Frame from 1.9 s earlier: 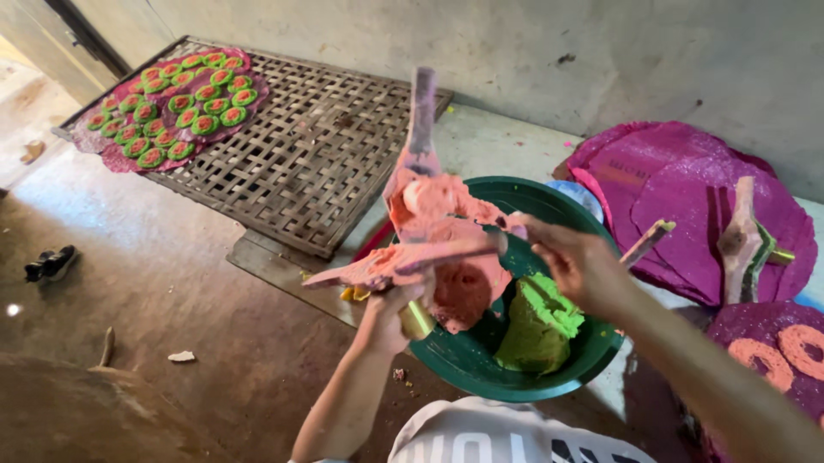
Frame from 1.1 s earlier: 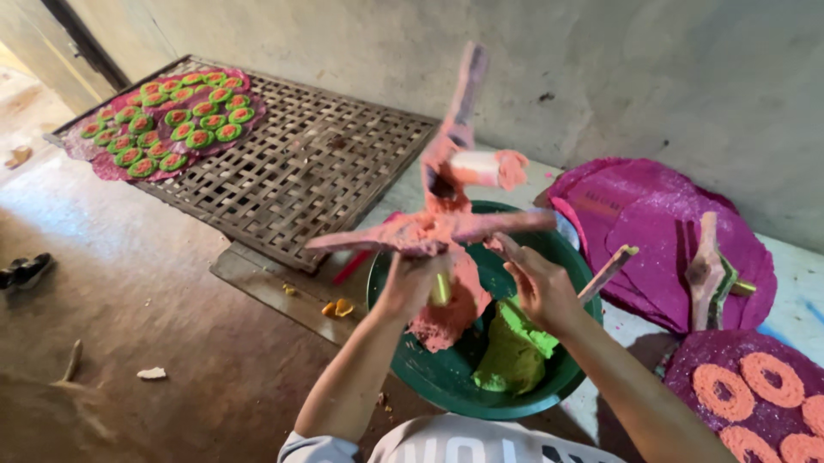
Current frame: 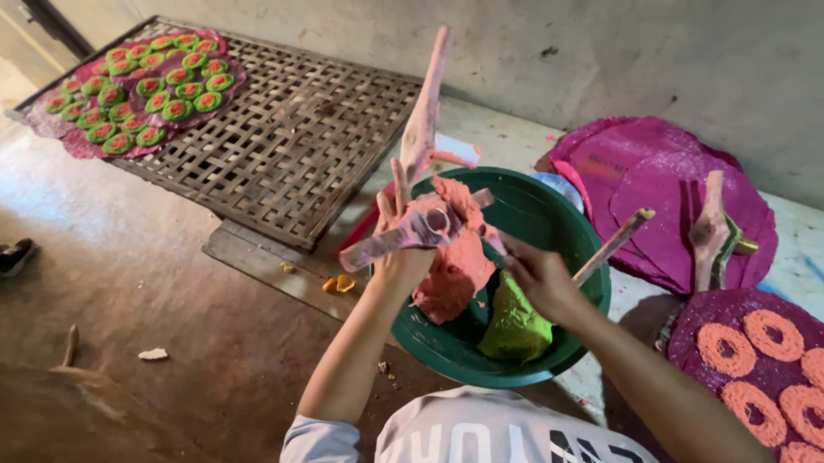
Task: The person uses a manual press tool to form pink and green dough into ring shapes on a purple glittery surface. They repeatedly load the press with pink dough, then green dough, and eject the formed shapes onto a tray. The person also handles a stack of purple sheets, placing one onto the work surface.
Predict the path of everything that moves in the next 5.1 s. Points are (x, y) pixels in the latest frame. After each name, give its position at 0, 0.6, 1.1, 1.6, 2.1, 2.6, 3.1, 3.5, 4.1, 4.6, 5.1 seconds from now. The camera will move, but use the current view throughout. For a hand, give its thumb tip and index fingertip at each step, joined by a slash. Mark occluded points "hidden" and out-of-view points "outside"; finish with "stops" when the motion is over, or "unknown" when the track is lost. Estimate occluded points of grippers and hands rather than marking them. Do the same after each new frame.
wooden press half with brass barrel: (433, 225) (458, 235) (361, 226) (481, 313) (371, 296) (372, 287) (368, 238) (354, 238) (390, 231) (396, 244) (394, 237)
wooden press half with white plunger: (420, 139) (451, 143) (383, 151) (558, 250) (382, 214) (364, 216) (381, 172) (360, 163) (377, 139) (401, 147) (408, 155)
pink-stained wooden spatula: (487, 233) (503, 211) (545, 246) (520, 258) (501, 267) (529, 259) (496, 290) (477, 291) (476, 228) (504, 245) (478, 285)
left hand: (441, 229)/(433, 204) (461, 231)/(455, 209) (373, 250)/(378, 225) (478, 345)/(494, 340) (403, 297)/(396, 289) (401, 279)/(391, 269) (394, 244)/(395, 226) (388, 236)/(385, 237) (410, 228)/(390, 206) (395, 223)/(368, 178) (398, 209)/(354, 175)
right hand: (501, 265)/(492, 240) (523, 240)/(517, 211) (583, 279)/(566, 253) (617, 260)/(560, 183) (519, 285)/(521, 279) (554, 298)/(528, 258) (542, 329)/(516, 287) (508, 311)/(490, 312) (497, 254)/(483, 226) (527, 261)/(497, 234) (496, 301)/(502, 316)

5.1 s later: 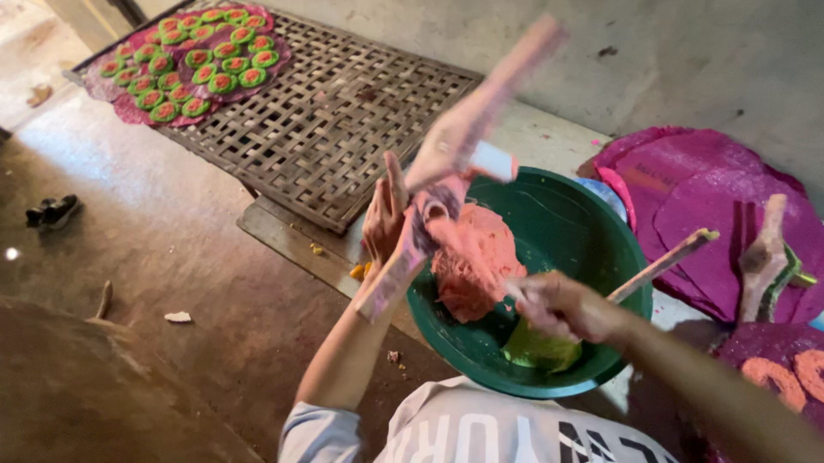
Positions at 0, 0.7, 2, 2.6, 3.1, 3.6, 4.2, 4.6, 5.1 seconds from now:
wooden press half with brass barrel: (427, 225) (429, 233) (422, 276) (466, 356) (465, 343) (442, 323) (429, 330) (435, 334) (457, 324)
wooden press half with white plunger: (451, 141) (414, 132) (466, 189) (621, 287) (601, 296) (456, 247) (432, 251) (440, 257) (455, 248)
pink-stained wooden spatula: (505, 283) (504, 267) (525, 260) (577, 290) stops
green-stained wooden spatula: (654, 270) (654, 270) (654, 270) (654, 270) (654, 270) (689, 344) outside (662, 343) (617, 384)
left hand: (434, 197)/(394, 157) (433, 218)/(400, 176) (419, 302)/(434, 277) (467, 374)/(477, 341) (471, 334)/(473, 312) (472, 332)/(471, 315) (468, 333)/(466, 313) (477, 332)/(471, 310) (491, 336)/(485, 306)
right hand: (525, 300)/(530, 316) (522, 285)/(507, 254) (546, 273)/(538, 267) (656, 305)/(625, 240) (630, 306)/(638, 236) (688, 364)/(692, 357) outside/(774, 335) (636, 347)/(619, 320) (592, 385)/(567, 357)

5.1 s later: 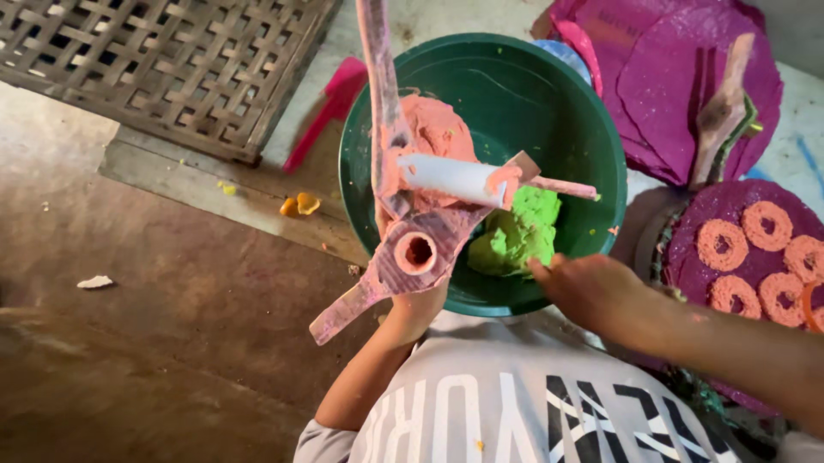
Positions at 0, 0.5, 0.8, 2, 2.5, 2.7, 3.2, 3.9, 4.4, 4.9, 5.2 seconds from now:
wooden press half with brass barrel: (415, 253) (418, 227) (440, 214) (402, 221) (390, 194) (394, 200) (339, 154) (295, 127) (659, 334) (787, 397) outside
wooden press half with white plunger: (393, 167) (458, 132) (481, 147) (446, 149) (438, 97) (431, 112) (336, 47) outside outside outside outside
green-stained wooden spatula: (586, 275) (596, 241) (574, 195) (557, 232) (588, 196) (566, 213) (455, 215) (493, 248) (472, 239) stops
left hand: (453, 257)/(440, 226) (466, 217)/(457, 159) (464, 227)/(462, 177) (437, 218)/(415, 154) (433, 205)/(415, 158) (405, 170)/(381, 113) (379, 144)/(344, 101) (354, 133)/(345, 108) (702, 396)/(704, 330) (803, 457)/outside outside
right hand: (561, 280)/(533, 257) (621, 263)/(597, 233) (552, 226)/(522, 209) (488, 253)/(475, 231) (539, 228)/(518, 203) (492, 234)/(477, 210) (470, 250)/(452, 212) (530, 278)/(522, 226) outside outside outside

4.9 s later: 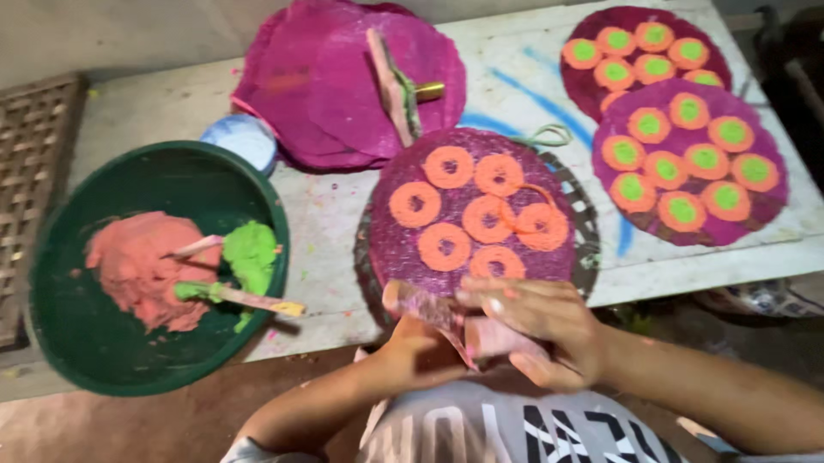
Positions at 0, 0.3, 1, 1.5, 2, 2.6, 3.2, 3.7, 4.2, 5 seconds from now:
wooden press half with brass barrel: (440, 322) (535, 290) (773, 252) (639, 213) (482, 273) (457, 271) (440, 256) (473, 234) (500, 196) (583, 182)
wooden press half with white plunger: (500, 340) (610, 283) (821, 305) (713, 259) (530, 231) (485, 234) (471, 231) (514, 208) (552, 194) (647, 170)
thin orange ring mold: (529, 210) (525, 213) (517, 218) (454, 282) (443, 269) (443, 269) (443, 269) (443, 269) (443, 269) (349, 303)
left hand: (475, 372)/(474, 353) (540, 304)/(537, 280) (497, 246)/(494, 237) (437, 312)/(446, 298) (382, 199)/(408, 177) (350, 199)/(366, 197) (341, 179)/(358, 186) (375, 156)/(412, 145) (433, 287)/(394, 227) (377, 324)/(328, 291)
right hand: (506, 357)/(480, 308) (628, 374)/(569, 285) (750, 340)/(733, 283) (654, 311)/(625, 260) (584, 245)/(562, 291) (527, 247)/(557, 295) (510, 252)/(539, 293) (555, 230)/(566, 266) (586, 239)/(552, 245) (666, 230)/(603, 239)

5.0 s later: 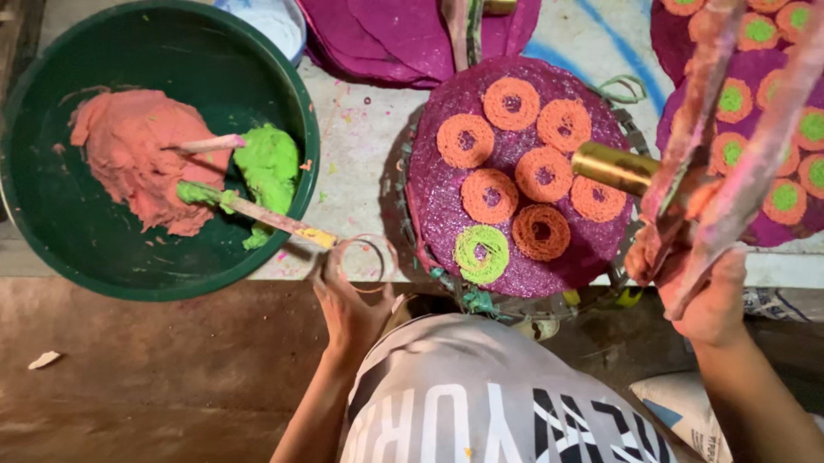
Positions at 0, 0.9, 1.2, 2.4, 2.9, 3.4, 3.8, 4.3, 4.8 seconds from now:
wooden press half with brass barrel: (659, 177) (501, 176) (495, 168) (511, 97) (525, 101) (579, 112) (568, 117) (529, 207) (506, 376)
wooden press half with white plunger: (744, 180) (539, 144) (533, 141) (551, 57) (554, 69) (608, 82) (597, 91) (572, 176) (602, 440)
thin orange ring mold: (364, 264) (351, 252) stops
left hand: (388, 285)/(341, 245) (400, 54)/(433, 80) (398, 58)/(427, 85) outside outside/(460, 13) outside/(515, 24) (496, 13)/(511, 34) (587, 221)/(614, 197) (515, 415)/(526, 407)
right hand: (751, 256)/(660, 244) (579, 161)/(586, 209) (570, 157)/(580, 196) (591, 79)/(592, 130) (591, 83)/(590, 111) (645, 101)/(652, 149) (634, 107)/(629, 123) (651, 227)/(675, 184) outside/(632, 423)

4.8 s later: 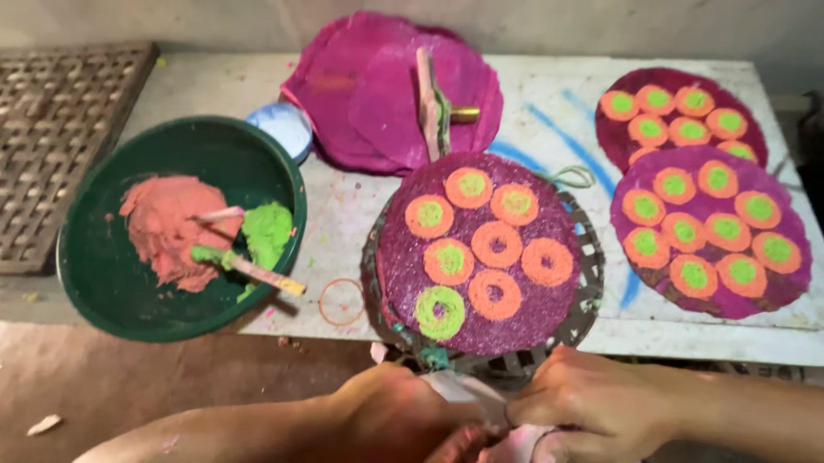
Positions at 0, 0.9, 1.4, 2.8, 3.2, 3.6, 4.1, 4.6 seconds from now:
wooden press half with brass barrel: (444, 392) (281, 329) (267, 312) (407, 335) (445, 348) (498, 289) (486, 251) (481, 230)
wooden press half with white plunger: (512, 440) (325, 253) (319, 241) (526, 394) (487, 389) (539, 268) (518, 231) (513, 216)
green dough ring: (439, 311) (423, 313) (412, 309) (413, 340) hidden hidden hidden hidden
left hand: (457, 437)/(470, 432) (305, 346)/(311, 318) (293, 328)/(300, 323) (420, 370)/(434, 340) (491, 393)/(508, 361) (514, 313)/(530, 270) (404, 168)/(437, 186) (396, 143)/(437, 166)
right hand: (547, 458)/(550, 434) (443, 314)/(443, 294) (404, 324)/(412, 298) (512, 429)/(539, 388) (492, 409)/(495, 372) (588, 298)/(551, 336) (561, 245)/(574, 291) (550, 232)/(553, 261)

